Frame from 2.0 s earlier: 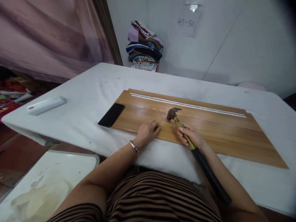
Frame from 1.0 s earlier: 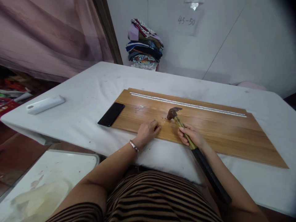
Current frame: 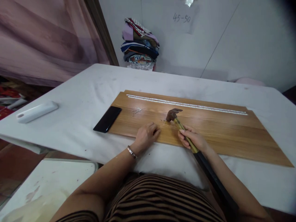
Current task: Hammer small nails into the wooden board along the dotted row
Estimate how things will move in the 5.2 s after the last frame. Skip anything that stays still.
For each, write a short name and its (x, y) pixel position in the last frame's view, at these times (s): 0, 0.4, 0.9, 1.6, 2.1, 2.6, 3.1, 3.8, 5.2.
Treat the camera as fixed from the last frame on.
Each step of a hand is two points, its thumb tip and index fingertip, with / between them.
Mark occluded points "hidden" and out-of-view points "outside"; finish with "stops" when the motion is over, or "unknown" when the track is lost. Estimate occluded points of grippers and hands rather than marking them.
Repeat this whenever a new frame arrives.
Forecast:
claw hammer with yellow and black handle: (194, 148) (195, 147) (193, 149) (185, 144) (146, 131) (140, 139) (142, 141) stops
left hand: (159, 130)/(156, 134) (159, 131)/(155, 135) (158, 131)/(156, 135) (178, 114)/(178, 122) (165, 105)/(164, 112) (165, 114)/(163, 122) (168, 119)/(164, 126) stops
right hand: (180, 130)/(183, 135) (181, 129)/(185, 134) (179, 129)/(183, 136) (175, 121)/(173, 123) (206, 114)/(205, 110) (210, 115)/(208, 113) (209, 115)/(207, 113) (208, 115)/(206, 113) (206, 115)/(204, 113)

